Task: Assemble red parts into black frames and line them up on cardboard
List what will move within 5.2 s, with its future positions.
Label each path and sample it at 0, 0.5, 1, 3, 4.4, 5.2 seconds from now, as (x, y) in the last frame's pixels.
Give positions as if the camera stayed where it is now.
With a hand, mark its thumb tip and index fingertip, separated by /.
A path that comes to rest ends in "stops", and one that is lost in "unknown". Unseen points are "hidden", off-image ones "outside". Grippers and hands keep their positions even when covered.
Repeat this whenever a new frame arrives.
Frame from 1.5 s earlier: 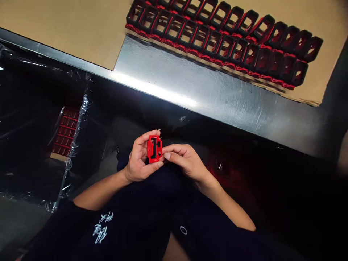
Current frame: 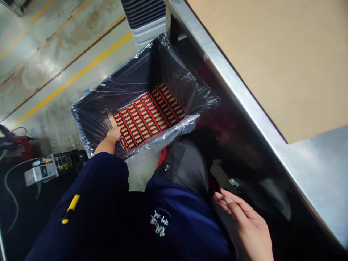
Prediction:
left hand: (122, 135)/(121, 131) (122, 136)/(120, 132) (122, 136)/(120, 132) (310, 219)/(322, 209) outside/(283, 256) outside/(274, 260)

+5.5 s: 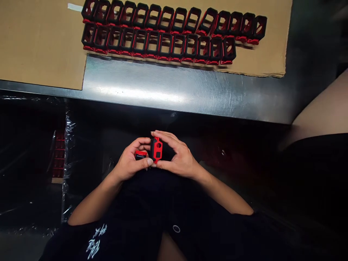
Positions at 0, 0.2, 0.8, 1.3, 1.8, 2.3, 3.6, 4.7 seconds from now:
red and black plastic frame: (157, 150) (157, 150) (152, 148) (151, 152) (156, 154) (158, 154) (152, 162) (150, 163)
red and black plastic frame: (141, 155) (141, 156) (136, 156) (140, 159) (144, 163) (146, 162) (143, 170) (141, 171)
left hand: (153, 162)/(151, 143) (156, 164)/(152, 143) (149, 156)/(147, 138) (157, 164)/(146, 138) (152, 159)/(139, 158) (163, 166)/(144, 131) (156, 166)/(149, 157) (158, 169)/(145, 154)
right hand: (151, 164)/(152, 133) (152, 164)/(151, 135) (155, 162)/(154, 160) (158, 161)/(153, 163) (155, 160)/(151, 153) (160, 145)/(158, 150) (153, 157)/(151, 158) (157, 159)/(151, 160)

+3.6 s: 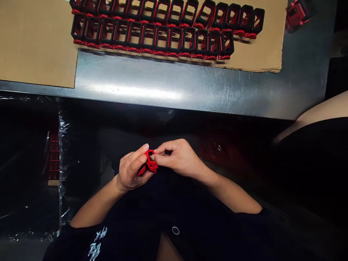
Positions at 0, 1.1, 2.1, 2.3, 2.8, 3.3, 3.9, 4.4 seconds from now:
red and black plastic frame: (142, 170) (139, 172) (141, 173) (140, 173) (141, 174) (140, 173) (139, 173) (135, 169)
left hand: (155, 165)/(148, 157) (157, 168)/(143, 155) (156, 167)/(146, 158) (154, 166)/(144, 156) (156, 168)/(143, 157) (155, 167)/(143, 156) (156, 168)/(142, 155) (155, 172)/(137, 149)
right hand: (152, 157)/(150, 157) (155, 159)/(149, 159) (154, 159)/(150, 161) (152, 159)/(149, 161) (156, 160)/(149, 160) (155, 159)/(148, 160) (156, 161)/(150, 162) (166, 134)/(171, 144)

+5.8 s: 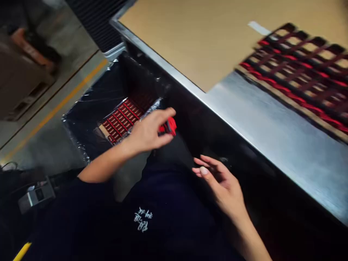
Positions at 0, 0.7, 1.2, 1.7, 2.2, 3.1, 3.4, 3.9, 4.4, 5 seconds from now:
red and black plastic frame: (162, 129) hidden hidden (228, 175) (234, 190) (238, 191) (232, 184) (233, 189) (231, 196) (224, 188)
left hand: (165, 132)/(169, 111) (109, 133)/(106, 131) (117, 114)/(113, 115) (242, 163)/(235, 166) (234, 189)/(238, 176) (216, 185)/(244, 178) (225, 201)/(235, 167) (220, 196)/(251, 175) (216, 197)/(255, 192) (216, 203)/(234, 173)
right hand: (199, 167)/(199, 157) (190, 151)/(193, 152) (192, 155)/(193, 154) (204, 183)/(231, 154) (213, 198)/(240, 171) (247, 206)/(235, 202) (227, 200)/(226, 195) (240, 202)/(238, 189) (239, 202)/(233, 187) (240, 195)/(232, 184)

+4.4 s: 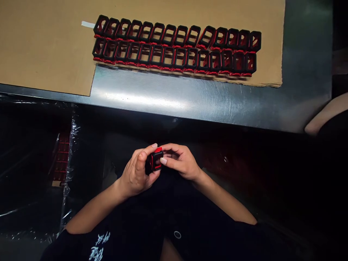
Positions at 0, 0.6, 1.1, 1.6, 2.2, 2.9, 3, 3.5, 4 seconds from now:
red and black plastic frame: (154, 160) (148, 159) (152, 167) (151, 168) (151, 167) (150, 169) (151, 170) (146, 163) (150, 165)
left hand: (157, 166)/(143, 153) (154, 172)/(143, 145) (156, 173)/(149, 159) (156, 177)/(146, 159) (156, 174)/(148, 160) (157, 178)/(146, 159) (157, 181)/(144, 159) (154, 178)/(138, 151) (156, 176)/(146, 152)
right hand: (159, 160)/(157, 151) (157, 155)/(155, 150) (155, 161)/(153, 162) (155, 163)/(151, 163) (153, 163)/(151, 164) (154, 164)/(151, 165) (155, 164)/(152, 166) (154, 163)/(150, 160) (149, 163)/(153, 165)

